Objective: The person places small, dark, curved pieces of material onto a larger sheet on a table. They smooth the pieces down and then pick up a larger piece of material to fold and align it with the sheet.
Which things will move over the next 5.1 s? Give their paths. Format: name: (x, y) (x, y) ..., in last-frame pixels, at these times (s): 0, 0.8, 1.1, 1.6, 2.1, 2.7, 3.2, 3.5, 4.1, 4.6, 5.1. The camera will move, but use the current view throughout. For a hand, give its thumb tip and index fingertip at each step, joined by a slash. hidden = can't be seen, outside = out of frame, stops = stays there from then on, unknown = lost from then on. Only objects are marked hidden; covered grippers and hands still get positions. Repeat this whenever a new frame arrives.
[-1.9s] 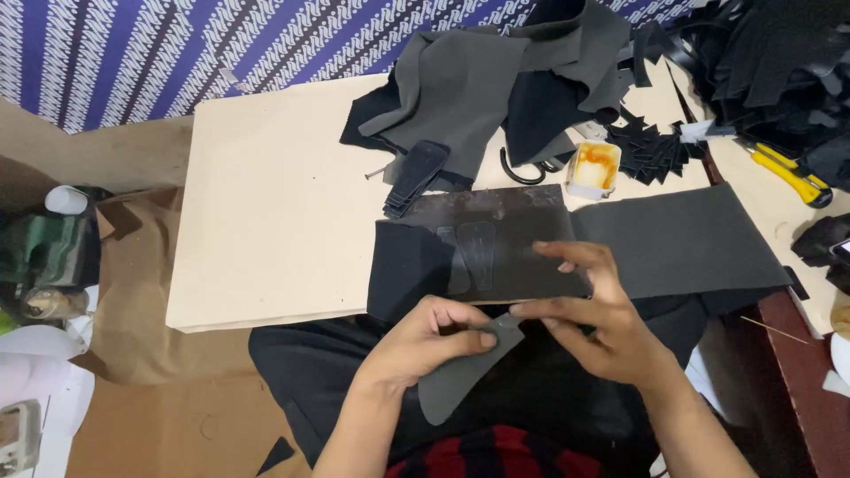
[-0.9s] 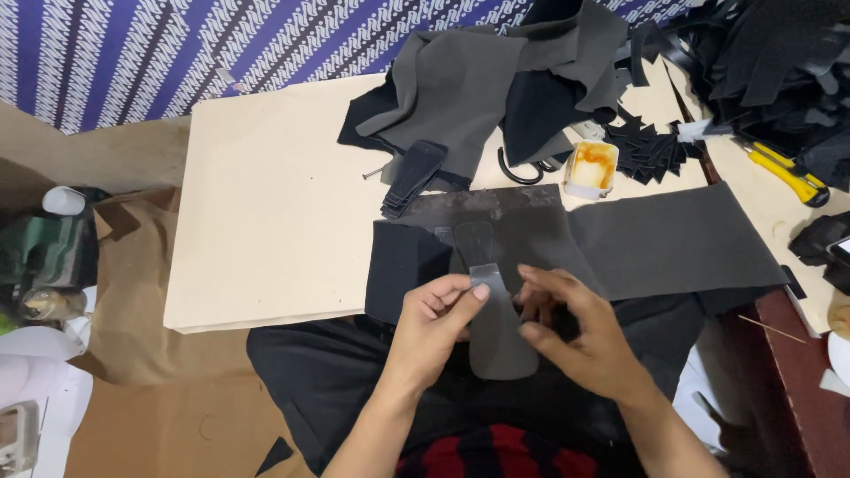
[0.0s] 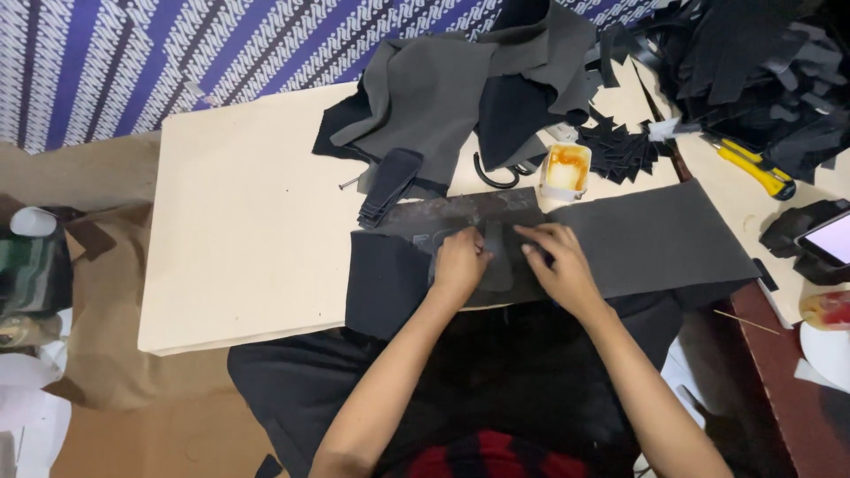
small dark curved piece: (497, 260) (496, 260) (496, 258) (481, 249) (487, 253) (483, 254) (496, 252) (496, 266) stops
left hand: (488, 256)/(480, 249) (487, 255)/(477, 247) (487, 256)/(478, 247) (480, 248)/(467, 254) (477, 258)/(467, 264) (474, 256)/(463, 263) (486, 275)/(483, 263) (497, 256)/(481, 246) (488, 252)/(473, 246) stops
right hand: (525, 248)/(517, 230) (514, 265)/(507, 256) (526, 301)/(514, 284) (552, 269)/(543, 249) (528, 260)/(506, 244) (515, 306)/(506, 291) (513, 257)/(552, 205) (513, 265)/(534, 200) (517, 261)/(502, 240) (518, 302)/(506, 279) (530, 291)/(522, 279)

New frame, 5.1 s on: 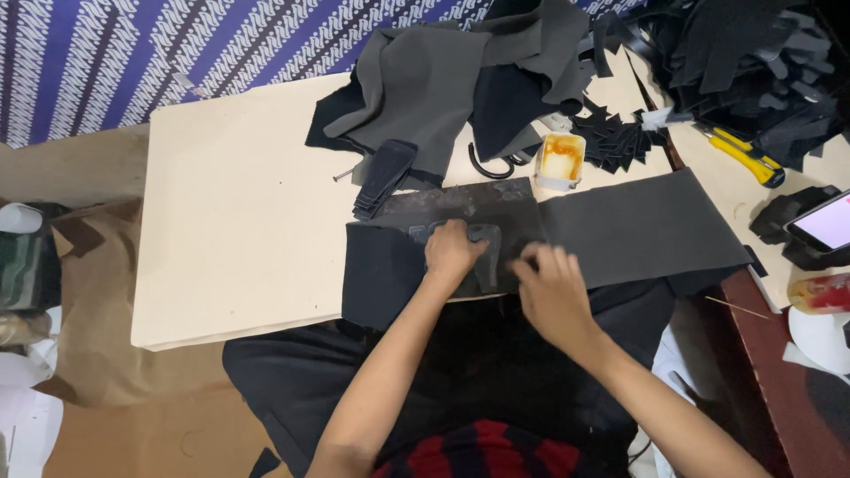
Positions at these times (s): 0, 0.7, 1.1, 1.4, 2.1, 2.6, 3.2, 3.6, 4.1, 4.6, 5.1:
small dark curved piece: (485, 255) (482, 250) (508, 318) (488, 336) (483, 253) stops
left hand: (482, 243)/(467, 241) (492, 238)/(479, 231) (510, 299)/(508, 293) (495, 292)/(504, 293) (455, 298)/(459, 279) (458, 304)/(459, 282) (460, 308)/(466, 279) (457, 305)/(460, 281) (469, 310)/(479, 281) (474, 303)/(482, 284) (480, 309)/(482, 285)
right hand: (524, 281)/(515, 269) (550, 277)/(542, 264) (526, 298)/(539, 234) (505, 327)/(481, 291) (494, 249)/(513, 212) (492, 248)/(507, 217) (494, 251)/(507, 219) (492, 251)/(505, 219) (495, 250)/(507, 222) (488, 256)/(498, 214) (489, 252)/(494, 217)

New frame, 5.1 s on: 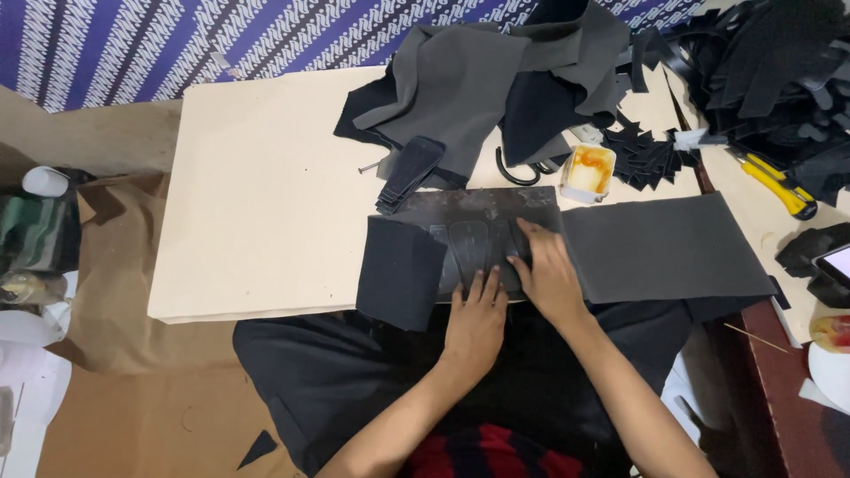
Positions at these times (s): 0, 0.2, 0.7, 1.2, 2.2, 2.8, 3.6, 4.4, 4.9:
long dark gray sheet: (531, 259) (531, 259) (531, 259) (531, 259) (552, 262) (513, 261) (513, 258) (460, 266) (461, 261)
left hand: (498, 313)/(502, 289) (496, 311)/(501, 289) (486, 318)/(502, 286) (486, 320)/(502, 290) (383, 284)/(362, 254) (283, 264)/(252, 253) (435, 302)/(444, 264) (321, 294)/(323, 267) (461, 328)/(457, 270)
right hand: (512, 257)/(521, 222) (511, 274)/(497, 236) (468, 259)/(471, 206) (489, 201)/(483, 170) (467, 261)/(480, 209) (530, 267)/(559, 215) (611, 258)/(653, 226) (586, 247)/(609, 222) (589, 254)/(653, 226)

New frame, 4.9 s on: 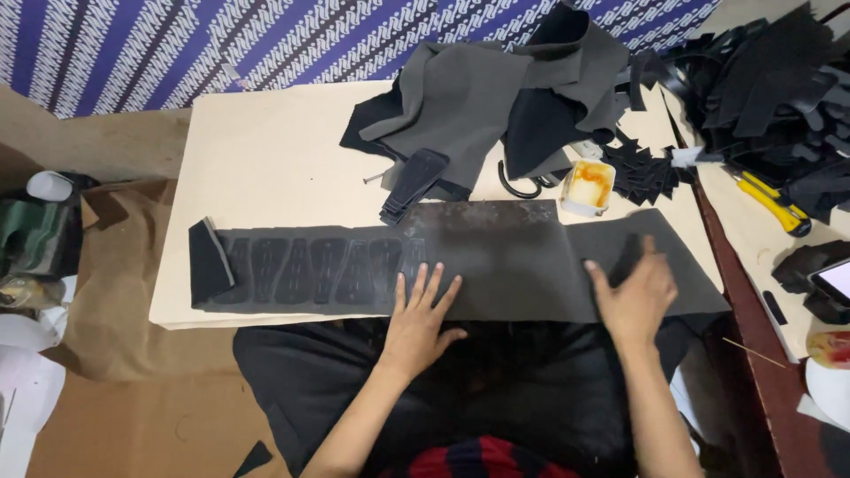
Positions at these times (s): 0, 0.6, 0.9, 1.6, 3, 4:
small dark curved piece: (414, 181) (414, 181) (414, 181) (423, 170) (426, 168) (499, 333)
left hand: (463, 337)/(460, 278) (477, 321)/(465, 265) (485, 317)/(463, 260) (424, 193)/(400, 176) (401, 170)/(401, 168) (492, 302)/(498, 300)
right hand: (590, 265)/(652, 239) (655, 241)/(700, 221) (652, 227)/(709, 205) (572, 189)/(583, 193) (596, 190)/(609, 203) (513, 320)/(544, 259)

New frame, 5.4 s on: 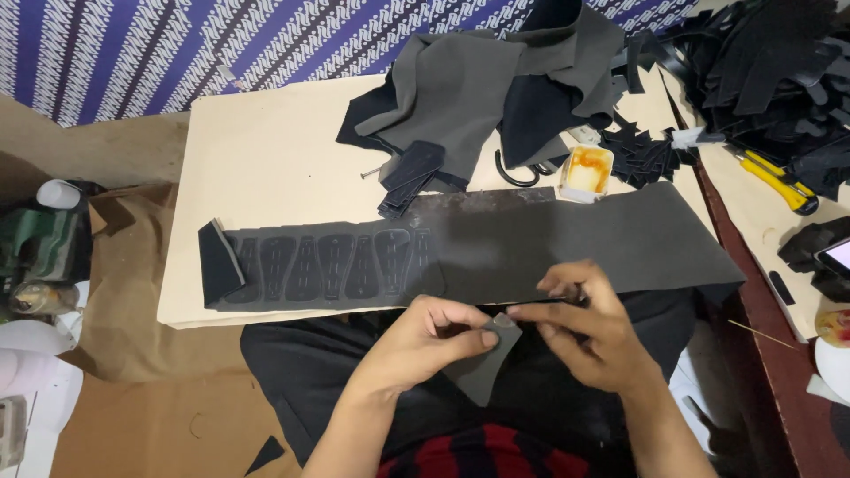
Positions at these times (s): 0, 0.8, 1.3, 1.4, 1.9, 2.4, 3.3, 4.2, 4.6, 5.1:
small dark curved piece: (483, 362) (497, 326) (493, 344) (497, 346) (491, 328) (483, 320) (463, 285) (496, 315) (480, 302) (479, 297)
left hand: (499, 337)/(479, 358) (485, 289)/(484, 294) (495, 328)/(502, 313) (499, 332)/(505, 312) (486, 306)/(491, 295) (498, 329)/(509, 318) (472, 286)/(475, 276) (507, 332)/(505, 301) (496, 296)/(495, 278) (499, 290)/(496, 281)
right hand: (542, 318)/(516, 310) (527, 353)/(546, 273) (530, 327)/(521, 290) (523, 323)/(511, 291) (522, 335)/(506, 310) (513, 334)/(496, 300) (510, 341)/(511, 292) (514, 317)/(543, 230) (565, 191)/(590, 179) (585, 183)/(597, 195)

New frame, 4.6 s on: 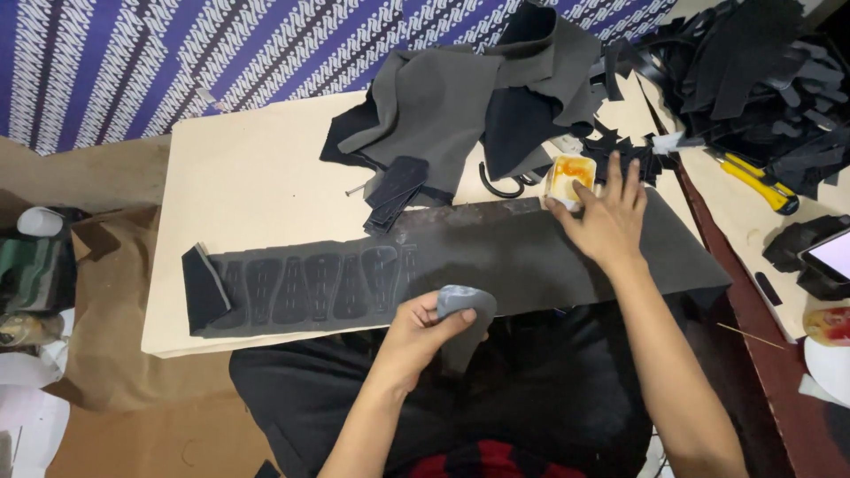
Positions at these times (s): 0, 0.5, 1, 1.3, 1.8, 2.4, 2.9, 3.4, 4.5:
small dark curved piece: (466, 323) (464, 318) (472, 343) (466, 365) (473, 379) (475, 353) (474, 339) (466, 319) (451, 305)
left hand: (482, 316)/(480, 297) (483, 311)/(480, 301) (492, 337)/(494, 325) (489, 365)/(496, 351) (497, 387)/(502, 373) (477, 334)/(487, 320) (462, 312)/(450, 316) (474, 328)/(477, 309) (467, 322)/(467, 310)
right hand: (548, 203)/(573, 189) (568, 194)/(581, 205) (561, 290)/(519, 288) (531, 337)/(477, 334) (529, 364)/(478, 340) (563, 345)/(502, 338) (532, 363)/(488, 331) (495, 339)/(490, 299) (505, 375)/(480, 331)

